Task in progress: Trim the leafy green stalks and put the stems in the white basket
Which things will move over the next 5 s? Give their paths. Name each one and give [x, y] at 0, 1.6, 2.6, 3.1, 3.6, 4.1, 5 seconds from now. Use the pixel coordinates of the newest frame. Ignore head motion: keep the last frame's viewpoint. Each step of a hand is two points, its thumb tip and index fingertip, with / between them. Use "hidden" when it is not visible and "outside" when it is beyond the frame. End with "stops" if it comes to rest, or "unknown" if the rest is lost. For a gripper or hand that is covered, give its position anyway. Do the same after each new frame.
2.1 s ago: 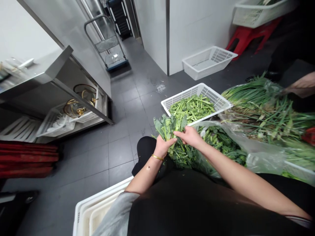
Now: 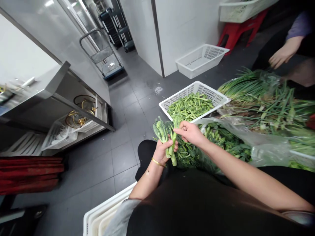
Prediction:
bunch of leafy green stalks: [167, 134] [184, 129] [187, 117] [170, 134] [157, 127] [164, 127] [165, 121]
left hand: [174, 142]/[174, 140] [196, 139]/[191, 140] [193, 123]/[194, 115] [167, 147]/[171, 148] [165, 129]/[167, 131] [170, 131]/[169, 130] [168, 128]/[168, 129]
right hand: [173, 128]/[181, 130] [195, 123]/[199, 128] [225, 129]/[219, 130] [181, 133]/[185, 136] [170, 147]/[176, 148] [172, 139]/[177, 140] [172, 130]/[175, 136]

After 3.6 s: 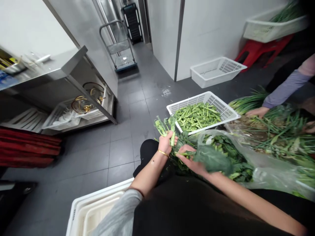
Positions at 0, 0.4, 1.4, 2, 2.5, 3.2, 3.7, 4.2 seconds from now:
bunch of leafy green stalks: [166, 128] [175, 129] [177, 123] [182, 126] [172, 127] [187, 130] [198, 121] [209, 115]
left hand: [175, 131]/[175, 134] [180, 135]/[178, 133] [179, 130]/[178, 132] [180, 134]/[177, 136] [177, 134]/[175, 136] [185, 133]/[189, 139] [203, 120]/[201, 125] [207, 114]/[212, 122]
right hand: [177, 150]/[183, 153] [181, 143]/[186, 144] [182, 134]/[184, 141] [182, 130]/[182, 138] [183, 143]/[188, 147] [197, 126]/[197, 129] [213, 131]/[209, 133] [256, 144]/[248, 144]

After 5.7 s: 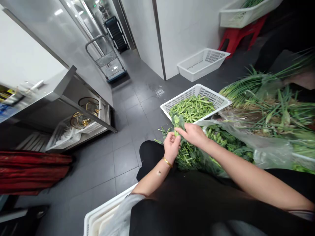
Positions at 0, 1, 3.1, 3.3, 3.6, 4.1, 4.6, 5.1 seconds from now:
bunch of leafy green stalks: [177, 125] [170, 130] hidden hidden hidden hidden hidden hidden
bunch of leafy green stalks: hidden hidden hidden hidden [228, 136] [242, 139] [206, 138] [189, 134]
clear plastic bag of greens: [238, 146] [238, 146] [227, 123] [223, 125] [218, 132] [231, 147] [236, 145] [236, 145]
left hand: [179, 135]/[176, 137] [174, 134]/[169, 134] [197, 121]/[196, 126] [192, 119]/[191, 124] [187, 119]/[186, 122] [217, 150]/[212, 152] [198, 126]/[214, 133] [187, 127]/[192, 119]
right hand: [177, 130]/[181, 134] [183, 149]/[185, 147] unknown

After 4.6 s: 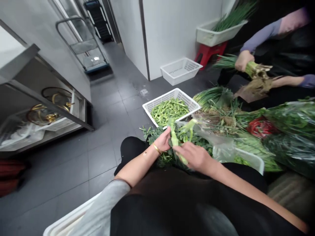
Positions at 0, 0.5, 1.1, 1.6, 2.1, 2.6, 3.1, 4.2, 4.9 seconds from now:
bunch of leafy green stalks: [177, 138] [163, 134] [171, 134] [162, 135] [161, 133] [163, 134] [144, 130] [147, 140] [137, 136]
left hand: [172, 127]/[184, 133] [162, 128]/[166, 120] [153, 127]/[155, 125] [164, 138]/[167, 139] [158, 140]/[163, 138] [163, 139]/[163, 134] [145, 133]/[148, 132] [149, 147]/[151, 143] [139, 142]/[141, 142]
right hand: [181, 153]/[174, 147] [184, 148]/[176, 143] [173, 142]/[173, 138] [159, 143]/[166, 131] [171, 131]/[169, 129] [172, 129]/[175, 130] [191, 112]/[191, 117] [146, 128]/[154, 132] [150, 132]/[153, 139]

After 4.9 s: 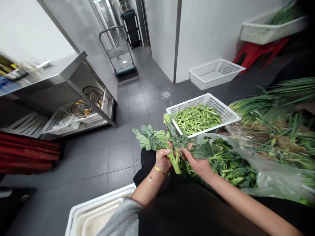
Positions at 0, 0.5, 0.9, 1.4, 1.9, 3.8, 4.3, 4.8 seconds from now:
bunch of leafy green stalks: [167, 142] [171, 146] [169, 146] [176, 150] hidden [177, 135] [172, 136] [169, 138]
left hand: [170, 149]/[172, 149] [170, 150]/[172, 152] [167, 151]/[171, 153] [176, 162]/[178, 159] unknown
right hand: [184, 141]/[186, 149] [185, 148]/[186, 149] [180, 140]/[184, 144] [188, 135]/[186, 141] [186, 152]/[177, 139] [184, 139]/[184, 141] unknown

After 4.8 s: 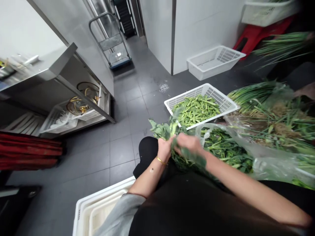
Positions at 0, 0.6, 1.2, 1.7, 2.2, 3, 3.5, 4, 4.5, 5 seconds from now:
bunch of leafy green stalks: [167, 130] [175, 130] [161, 125] [176, 134] [172, 133] [186, 137] [216, 135] [215, 89] [178, 126] [168, 129]
left hand: [175, 134]/[173, 137] [179, 135]/[178, 137] [166, 126]/[166, 129] [183, 138]/[182, 137] [185, 137]/[180, 131] [191, 140]/[191, 141] [226, 140]/[217, 140] [223, 98]/[224, 95] [190, 135]/[184, 136] [177, 131]/[173, 133]

